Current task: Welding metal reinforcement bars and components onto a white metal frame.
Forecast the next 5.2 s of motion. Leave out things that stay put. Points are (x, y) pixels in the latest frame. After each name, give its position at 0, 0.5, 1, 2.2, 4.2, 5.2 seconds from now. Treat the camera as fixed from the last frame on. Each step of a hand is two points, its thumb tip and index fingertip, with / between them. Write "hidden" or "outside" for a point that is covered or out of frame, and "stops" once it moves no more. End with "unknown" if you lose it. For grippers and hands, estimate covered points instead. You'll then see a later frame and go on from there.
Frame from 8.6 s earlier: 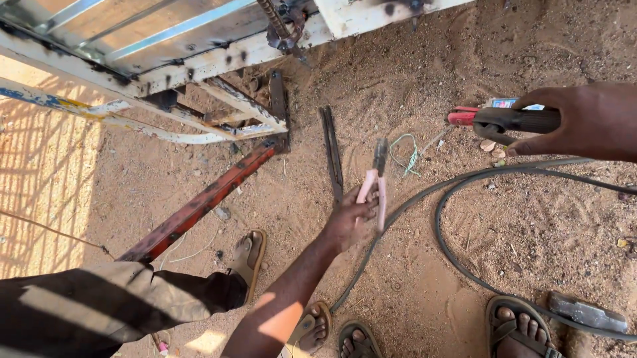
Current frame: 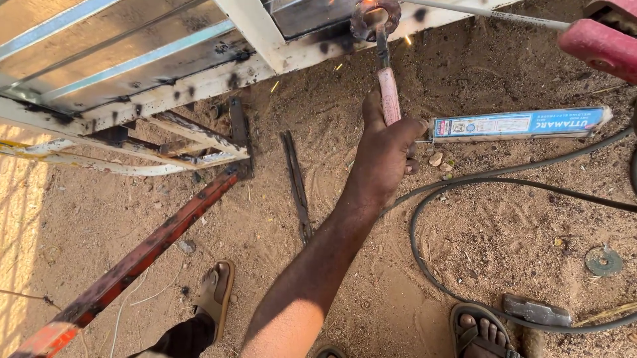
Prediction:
pink-handled pliers: (386, 80) (375, 70) (379, 136) outside outside outside
dark metal ring: (375, 17) outside outside stops
left hand: (418, 129)/(381, 90) (404, 133)/(371, 71) (410, 195)/(394, 162) outside unknown

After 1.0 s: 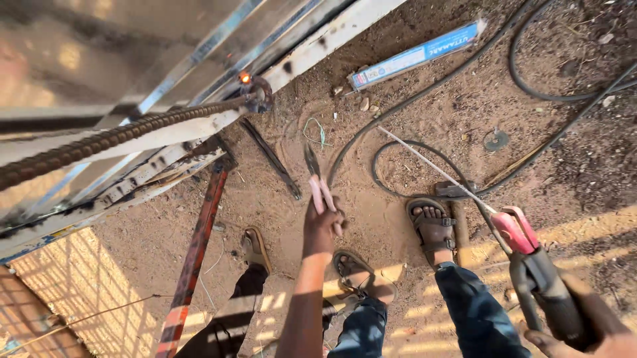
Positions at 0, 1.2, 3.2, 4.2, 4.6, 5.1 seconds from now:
pink-handled pliers: (317, 182) (331, 321) outside outside outside outside
red and black electrode holder with welding rod: (535, 271) (506, 353) (491, 136) (217, 191) (210, 195) (189, 210)
left hand: (339, 216)/(331, 188) (339, 345)/(338, 345) outside outside stops
right hand: (534, 332)/(554, 284) outside/(546, 351) (534, 242)/(523, 130) (279, 237)/(206, 187) (282, 244)/(199, 191) (253, 257)/(177, 204)

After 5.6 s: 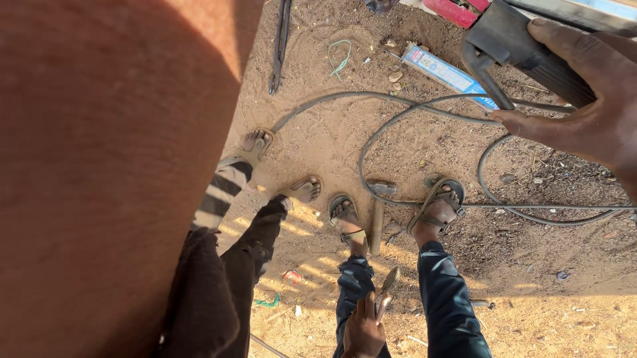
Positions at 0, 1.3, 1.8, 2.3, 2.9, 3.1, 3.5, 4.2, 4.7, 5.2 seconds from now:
red and black electrode holder with welding rod: (508, 42) (509, 45) (566, 86) (591, 125) (589, 111) (587, 115) (590, 112) (582, 106) stops
right hand: (503, 125)/(532, 33) (510, 126)/(539, 32) (380, 276)/(387, 243) (584, 203)/(623, 144) (556, 192)/(606, 117) (556, 192)/(609, 116) (558, 192)/(610, 118) (555, 189)/(604, 111) (558, 186)/(613, 106) (560, 189)/(617, 105)

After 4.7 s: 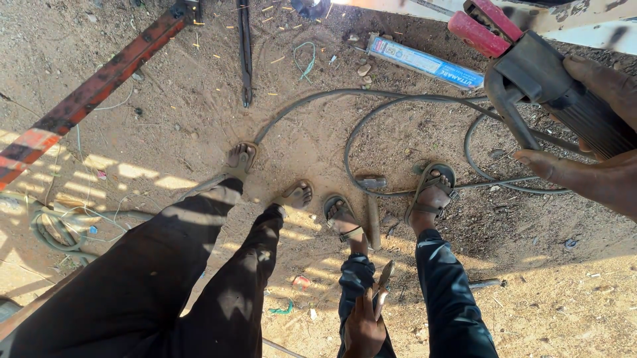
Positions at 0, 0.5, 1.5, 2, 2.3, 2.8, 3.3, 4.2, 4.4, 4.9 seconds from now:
pink-handled pliers: (380, 290) (381, 290) (381, 288) (373, 271) (343, 180) (317, 73) (332, 61) (333, 57) (323, 58) (320, 59)
red and black electrode holder with welding rod: (530, 75) (528, 78) (532, 75) (537, 115) (475, 214) (408, 217) (407, 219) (400, 220) stops
dark metal ring: (311, 8) (311, 8) (311, 8) (311, 8) (311, 8) outside outside outside outside outside
left hand: (378, 319)/(366, 287) (379, 318)/(366, 287) (377, 314)/(365, 285) (370, 295)/(368, 270) (350, 207)/(344, 177) (329, 106)/(311, 82) (338, 111)/(332, 96) (341, 114)/(335, 77) (341, 113)/(325, 71) (335, 113)/(320, 70)
right hand: (520, 163)/(554, 73) (523, 165)/(558, 71) (522, 164)/(557, 71) (578, 183)/(603, 119) (462, 249)/(492, 219) (398, 246)/(416, 227) (398, 244)/(411, 227) (393, 245)/(407, 230) stops

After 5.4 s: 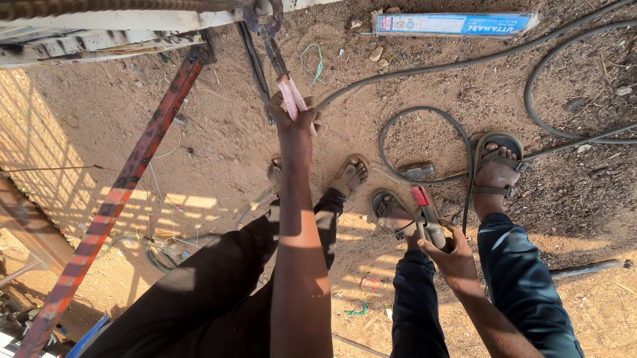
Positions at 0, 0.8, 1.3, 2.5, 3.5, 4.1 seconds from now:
pink-handled pliers: (285, 82) (258, 90) (217, 48) (413, 72) stops
red and black electrode holder with welding rod: (427, 216) (414, 209) (425, 205) (605, 214) (576, 194) (574, 181)
dark metal ring: (263, 14) (258, 22) outside outside outside outside
left hand: (314, 108)/(294, 89) (277, 122)/(279, 124) (231, 92)/(222, 101) (430, 103)/(413, 90) (429, 104)/(413, 98) (428, 102)/(416, 96)
right hand: (420, 243)/(439, 223) (409, 236)/(419, 213) (419, 230)/(428, 213) (554, 264)/outside (538, 240)/(624, 177) (534, 235)/(614, 170)

